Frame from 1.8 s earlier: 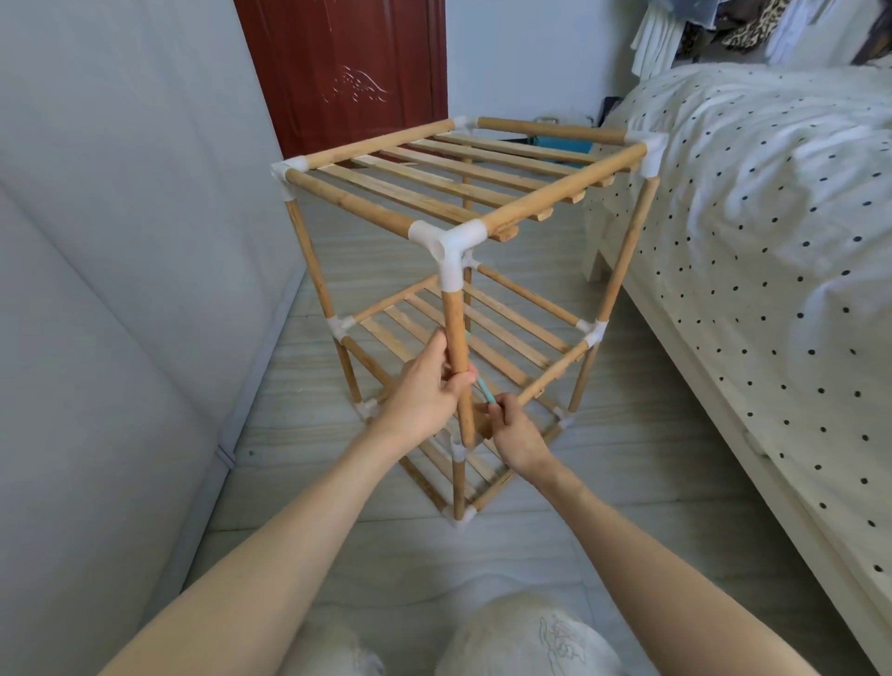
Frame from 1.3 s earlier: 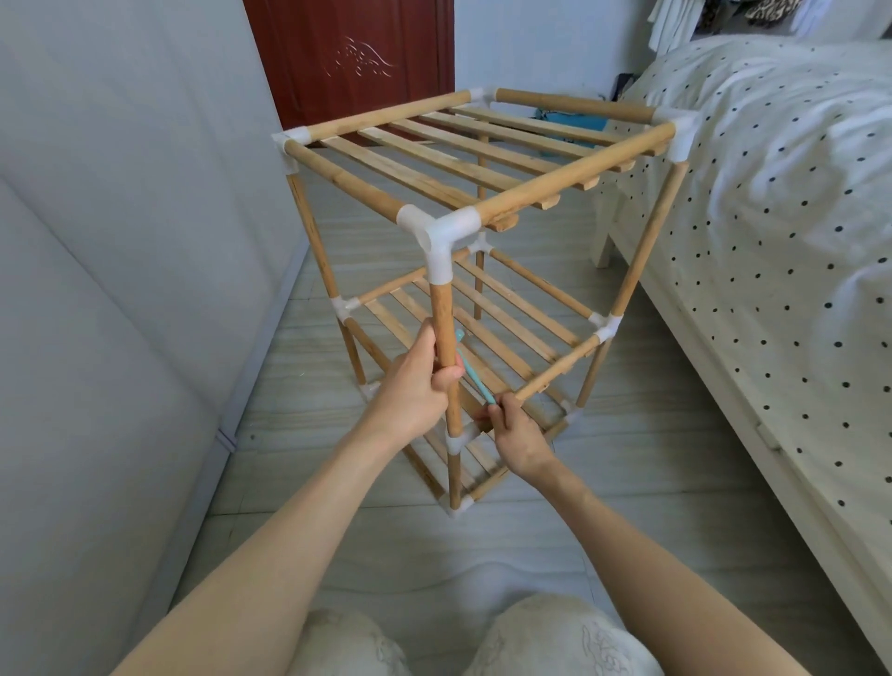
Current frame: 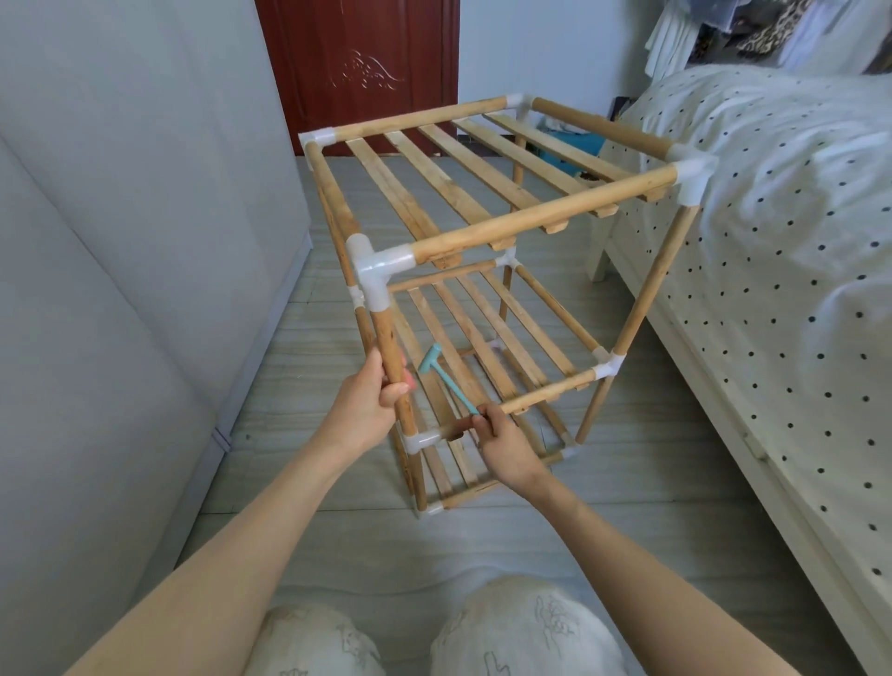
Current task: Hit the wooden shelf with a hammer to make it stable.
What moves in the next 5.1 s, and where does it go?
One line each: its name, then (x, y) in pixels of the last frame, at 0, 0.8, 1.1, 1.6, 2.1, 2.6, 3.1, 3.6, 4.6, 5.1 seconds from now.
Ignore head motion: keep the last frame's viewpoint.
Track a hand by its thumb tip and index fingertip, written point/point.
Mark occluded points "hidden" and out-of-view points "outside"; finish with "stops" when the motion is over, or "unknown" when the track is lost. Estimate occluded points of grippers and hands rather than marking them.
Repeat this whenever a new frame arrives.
three-tier wooden shelf: (481, 314) (497, 322) (492, 324) (505, 323) (512, 335) (496, 345) (496, 345) (481, 343) (458, 330) (458, 330)
small teal hammer: (450, 382) (706, 274) (733, 268) (685, 310) (734, 319) (730, 277) (736, 278) (584, 217) (580, 22) (553, 129)
left hand: (400, 383)/(409, 363) (354, 358)/(362, 351) (367, 338)/(366, 304) (712, 222)/(689, 218) (659, 250)/(659, 209) (503, 293)/(526, 216) (494, 297)/(526, 206) (321, 249)/(311, 166) (353, 281)/(387, 196) (344, 276)/(391, 198)
right hand: (476, 414)/(466, 421) (678, 304)/(664, 317) (692, 296)/(674, 295) (641, 336)/(621, 355) (698, 338)/(663, 365) (804, 295)/(771, 322) (824, 288)/(820, 304) (628, 264)/(620, 275) (623, 103)/(601, 140) (600, 205)/(596, 238)

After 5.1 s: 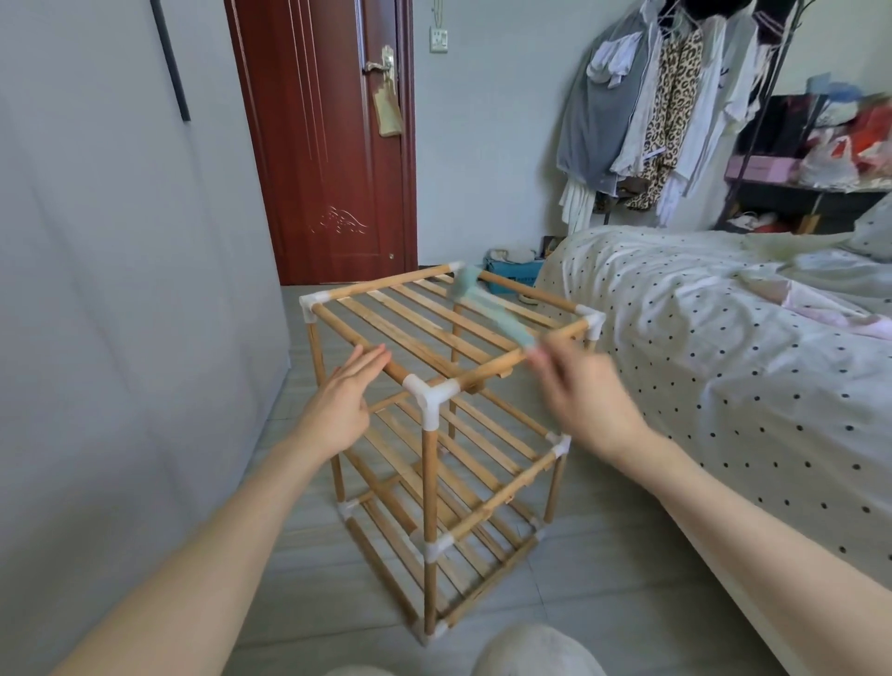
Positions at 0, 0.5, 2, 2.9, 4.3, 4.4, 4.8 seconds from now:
three-tier wooden shelf: (443, 432) (443, 432) (443, 432) (467, 418) (453, 459) (449, 464) (456, 467)
small teal hammer: (492, 309) (478, 365) (475, 396) (600, 380) (384, 485) (382, 513) (547, 459)
left hand: (352, 396)/(387, 339) (346, 399)/(385, 343) (351, 405)/(385, 343) (456, 404)/(443, 386) (303, 550)/(295, 526) (300, 540)/(262, 500) (342, 548)/(355, 482)
right hand: (523, 349)/(525, 367) (511, 394)/(511, 408) (496, 426)/(506, 442) (577, 396)/(578, 391) (396, 494)/(406, 476) (396, 511)/(399, 493) (544, 475)/(534, 493)

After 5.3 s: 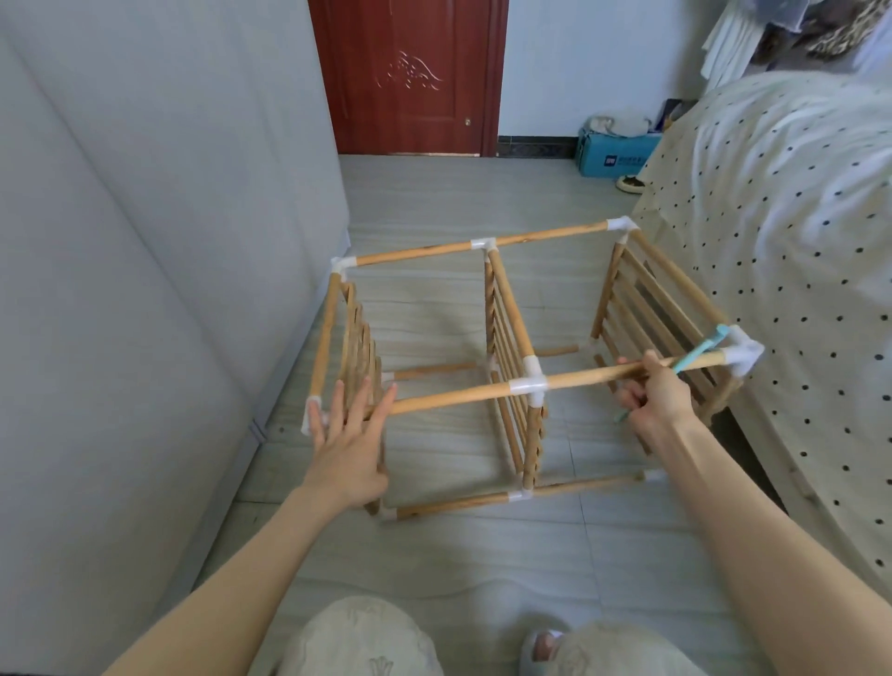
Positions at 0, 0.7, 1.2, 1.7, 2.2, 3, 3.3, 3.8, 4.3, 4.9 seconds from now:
three-tier wooden shelf: (516, 365) (407, 326) (371, 342) (363, 360) (388, 359) (393, 357) (393, 357) (393, 357) (395, 356) (416, 348)
small teal hammer: (693, 354) (359, 255) (260, 377) (483, 222) (604, 203) (612, 204) (632, 163) (607, 217) (551, 153) (525, 214)
left hand: (373, 467)/(382, 375) (249, 362)/(243, 336) (154, 339)/(166, 314) (278, 276)/(297, 248) (288, 298)/(302, 280) (295, 310)/(302, 290) (297, 307)/(303, 288) (298, 306)/(308, 292) (265, 296)/(272, 255) (410, 331)/(387, 300)
right hand: (644, 356)/(641, 362) (361, 283)/(372, 307) (279, 391)/(295, 395) (516, 270)/(500, 283) (664, 206)/(651, 232) (666, 226)/(653, 255) (680, 191)/(669, 233) (647, 241)/(637, 258) (570, 208)/(569, 232) (549, 265)/(533, 275)

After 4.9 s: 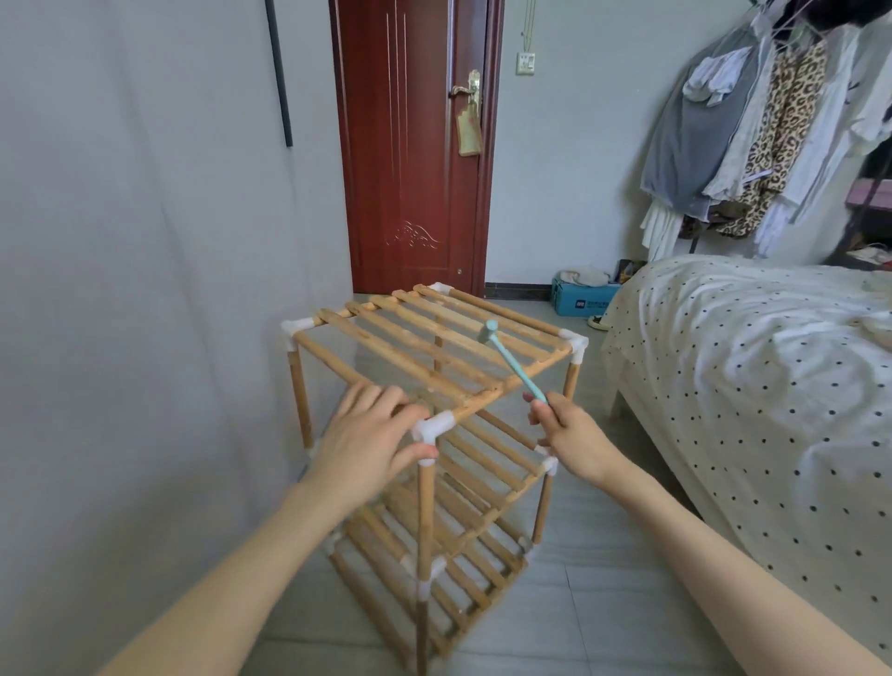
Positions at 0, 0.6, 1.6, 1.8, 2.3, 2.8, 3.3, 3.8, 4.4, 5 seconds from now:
three-tier wooden shelf: (435, 460) (492, 475) (492, 475) (492, 475) (492, 475) (492, 475) (492, 475) (477, 473) (488, 476) (490, 463)
small teal hammer: (513, 362) (653, 387) (747, 319) (647, 424) (676, 384) (722, 343) (633, 435) (481, 385) (582, 367) (554, 352)
left hand: (435, 445)/(416, 422) (510, 431)/(508, 380) (506, 428)/(513, 374) (504, 429)/(513, 376) (502, 430)/(513, 375) (500, 430)/(511, 375) (494, 435)/(509, 377) (372, 408)/(393, 356) (486, 444)/(511, 403) (505, 431)/(480, 371)
right hand: (532, 398)/(521, 404) (690, 419)/(683, 448) (771, 386)/(776, 429) (695, 446)/(710, 479) (721, 430)/(727, 460) (763, 387)/(765, 434) (676, 469)/(695, 502) (519, 420)/(516, 396) (610, 390)/(613, 372) (575, 381)/(564, 385)

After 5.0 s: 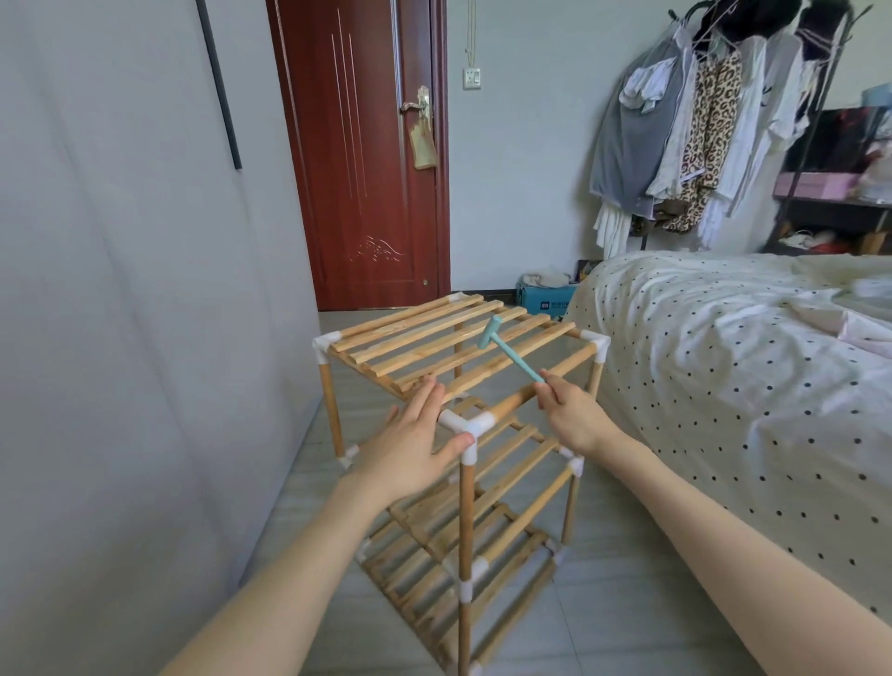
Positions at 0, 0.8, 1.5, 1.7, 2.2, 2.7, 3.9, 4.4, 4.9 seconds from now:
three-tier wooden shelf: (460, 467) (465, 466) (465, 466) (465, 466) (465, 466) (462, 474) (509, 480) stops
small teal hammer: (511, 353) (523, 377) (519, 406) (517, 407) (538, 354) (491, 383) (554, 338) (521, 252) (448, 359)
left hand: (470, 434)/(442, 378) (424, 443)/(443, 378) (419, 446)/(442, 378) (414, 445)/(441, 378) (405, 438)/(442, 376) (427, 445)/(448, 386) (415, 441)/(425, 392) (354, 446)/(399, 385) (349, 445)/(394, 384)
right hand: (533, 379)/(524, 383) (558, 419)/(568, 438) (561, 429)/(574, 455) (554, 432)/(576, 452) (556, 406)/(563, 436) (526, 423)/(520, 404) (577, 372)/(559, 383) (525, 327)/(522, 355) (480, 397)/(485, 421)

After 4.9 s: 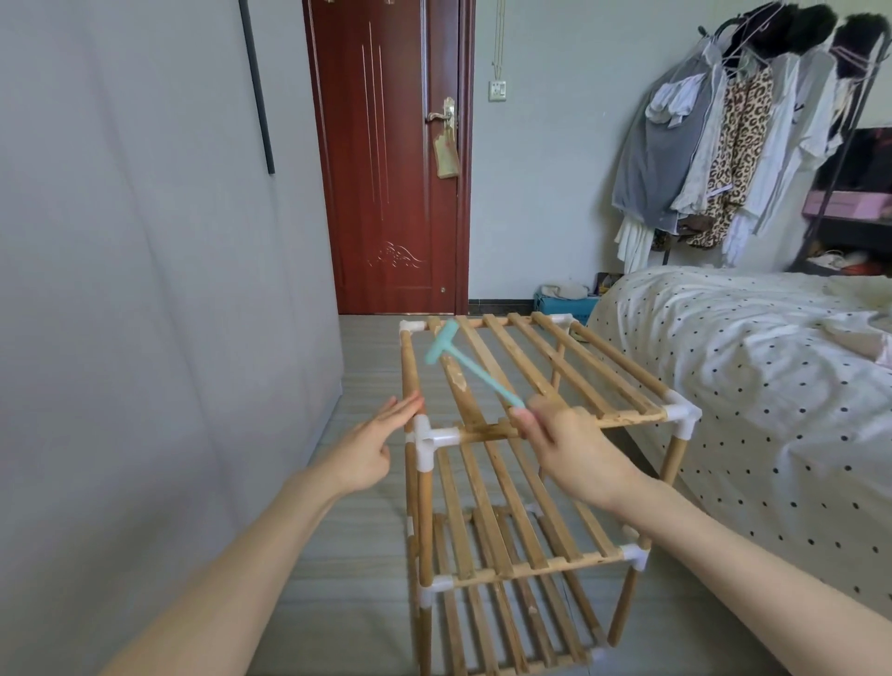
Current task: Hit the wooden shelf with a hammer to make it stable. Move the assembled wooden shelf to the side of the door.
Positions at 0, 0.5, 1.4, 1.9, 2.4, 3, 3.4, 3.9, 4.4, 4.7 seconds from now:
three-tier wooden shelf: (527, 491) (527, 491) (527, 491) (527, 491) (527, 491) (527, 491) (527, 491) (517, 489) (509, 529) (502, 548)
small teal hammer: (472, 367) (471, 416) (422, 478) (304, 636) outside outside stops
left hand: (371, 448)/(418, 389) (376, 451)/(418, 392) (365, 466)/(369, 411) (276, 662)/(278, 654) outside outside (308, 563)/(316, 546) (434, 349)/(414, 338) (421, 338)/(425, 358) (405, 336)/(415, 345)
right hand: (509, 406)/(512, 430) (511, 445)/(518, 461) (458, 507)/(471, 529) (314, 596)/(318, 617) outside outside (444, 548)/(448, 573) (592, 345)/(589, 329) (592, 341)/(603, 363) (595, 331)/(598, 349)

